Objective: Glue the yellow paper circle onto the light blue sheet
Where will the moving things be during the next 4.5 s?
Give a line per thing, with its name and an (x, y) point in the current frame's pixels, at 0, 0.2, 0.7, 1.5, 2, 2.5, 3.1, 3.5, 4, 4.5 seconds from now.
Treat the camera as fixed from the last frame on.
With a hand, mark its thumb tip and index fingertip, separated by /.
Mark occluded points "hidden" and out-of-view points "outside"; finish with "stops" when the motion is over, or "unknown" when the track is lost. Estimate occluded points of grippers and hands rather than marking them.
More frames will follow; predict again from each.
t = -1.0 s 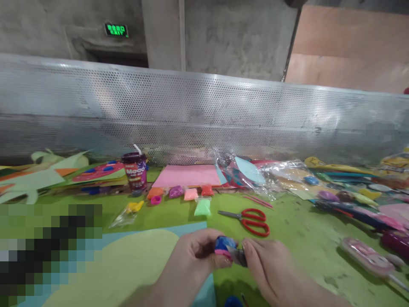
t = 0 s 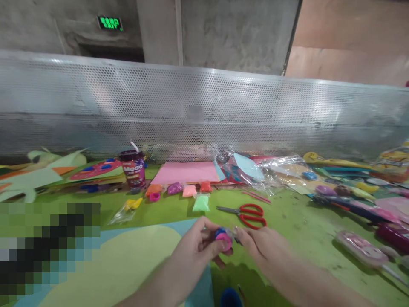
blue and pink plastic cap: (223, 239) (223, 255) (224, 254) (219, 254) (218, 255) (219, 254) stops
green utility knife: (238, 236) (242, 236) (252, 236) (231, 255) (258, 251) (258, 254) (257, 248) (255, 248) (252, 246) (250, 244)
left hand: (231, 239)/(222, 237) (228, 254)/(228, 254) (225, 257)/(232, 250) (218, 257)/(228, 250) (217, 259)/(227, 251) (217, 255)/(223, 254) (218, 260)/(225, 249) (218, 258)/(227, 250) stops
right hand: (239, 234)/(238, 248) (240, 228)/(245, 234) (249, 242)/(252, 238) (232, 256)/(242, 266) (233, 260)/(238, 270) (230, 263)/(236, 272) (233, 259)/(237, 271) (233, 259)/(236, 271) (231, 258)/(239, 271) (237, 258)/(239, 273)

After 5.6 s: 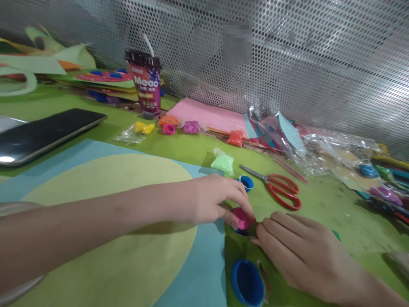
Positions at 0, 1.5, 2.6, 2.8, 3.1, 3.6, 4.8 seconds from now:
blue and pink plastic cap: (241, 220) (266, 202) (264, 206) (267, 207) (264, 204) (270, 211) (261, 216)
green utility knife: (289, 232) hidden (331, 265) (327, 260) (331, 263) (333, 260) (326, 255)
left hand: (240, 225)/(252, 222) (279, 217)/(260, 191) (270, 223)/(266, 199) (276, 223)/(268, 197) (278, 223)/(263, 189) (279, 227)/(272, 211) (274, 233)/(261, 226)
right hand: (263, 242)/(258, 242) (304, 237)/(291, 244) (317, 257)/(287, 243) (316, 256)/(287, 243) (313, 249)/(287, 238) (308, 242)/(286, 235) (297, 238)/(274, 223)

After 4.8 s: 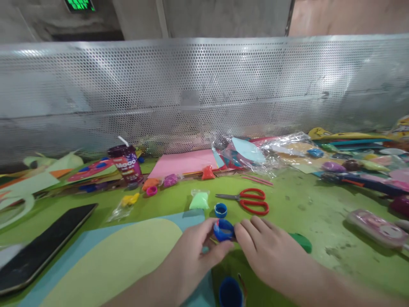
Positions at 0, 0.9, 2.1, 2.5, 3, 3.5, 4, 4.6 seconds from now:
blue and pink plastic cap: (224, 230) (224, 231) (220, 227) (222, 236) (222, 241) (224, 230) (222, 236) (221, 240)
left hand: (232, 239)/(229, 239) (231, 235)/(229, 244) (228, 231)/(223, 239) (233, 243)/(224, 247) (231, 251)/(224, 254) (233, 242)/(221, 246) (233, 241)/(226, 247) (232, 248)/(222, 256)
right hand: (249, 235)/(238, 232) (251, 232)/(239, 231) (253, 232)/(237, 228) (249, 234)/(235, 230) (247, 238)/(236, 236) (251, 229)/(236, 223) (249, 235)/(237, 231) (249, 236)/(235, 231)

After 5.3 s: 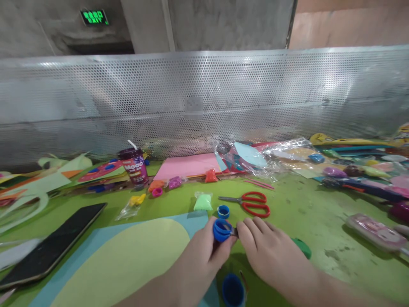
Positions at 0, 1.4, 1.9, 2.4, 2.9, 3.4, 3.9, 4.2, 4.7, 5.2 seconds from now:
blue and pink plastic cap: (222, 230) (225, 235) (226, 231) (228, 228) (209, 207) (215, 214) (216, 216) (216, 218) (217, 222) (221, 228)
green utility knife: (268, 240) (266, 239) (266, 234) (270, 229) (253, 219) (263, 226) (277, 223) stops
left hand: (234, 234)/(228, 241) (233, 243)/(228, 244) (237, 240)/(231, 235) (232, 226)/(233, 223) (214, 210)/(208, 199) (222, 221)/(219, 207) (221, 222)/(222, 214) (223, 225)/(222, 216) (225, 230)/(223, 220) (227, 233)/(230, 225)
right hand: (252, 235)/(238, 229) (254, 235)/(241, 237) (254, 230)/(240, 229) (254, 226)/(240, 219) (251, 216)/(248, 218) (251, 226)/(242, 225) (258, 228)/(239, 219) (258, 229)/(238, 221) (252, 230)/(239, 222) (252, 231)/(241, 228)

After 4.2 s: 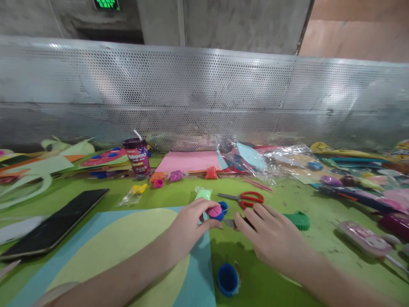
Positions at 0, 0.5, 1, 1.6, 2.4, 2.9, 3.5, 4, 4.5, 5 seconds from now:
blue and pink plastic cap: (216, 212) (216, 216) (220, 222) (222, 229) (221, 232) (221, 231) (218, 228) (219, 227) (220, 232) (220, 222)
green utility knife: (275, 223) (275, 223) (274, 222) (270, 225) (269, 226) (264, 221) (261, 217) (261, 220) (255, 217) (250, 217)
left hand: (222, 219)/(221, 211) (224, 224)/(223, 215) (226, 227)/(228, 221) (226, 231)/(233, 227) (224, 233)/(230, 227) (224, 231)/(228, 226) (223, 227)/(228, 228) (225, 227)/(228, 225) (223, 226)/(226, 232) (226, 211)/(229, 220)
right hand: (255, 226)/(237, 217) (250, 226)/(237, 218) (249, 228)/(239, 224) (244, 232)/(238, 231) (241, 236)/(236, 236) (240, 236)/(233, 234) (240, 232)/(233, 231) (244, 231)/(235, 232) (240, 232)/(233, 235) (236, 217)/(235, 222)

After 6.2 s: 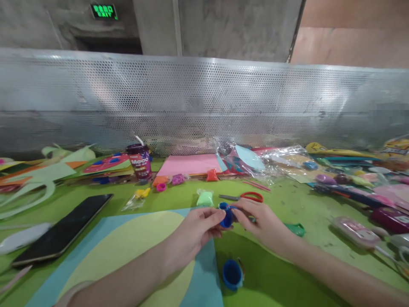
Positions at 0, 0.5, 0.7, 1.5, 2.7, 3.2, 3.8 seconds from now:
blue and pink plastic cap: (226, 217) (227, 222) (228, 222) (229, 222) (229, 238) (216, 206) (209, 201)
left hand: (228, 212)/(226, 218) (228, 213)/(229, 223) (227, 213)/(231, 224) (226, 217)/(233, 219) (228, 229)/(232, 243) (217, 201)/(216, 209) (210, 196)/(211, 206)
right hand: (233, 210)/(232, 216) (236, 204)/(236, 221) (236, 203)/(236, 220) (231, 225)/(236, 232) (233, 240)/(244, 251) unknown

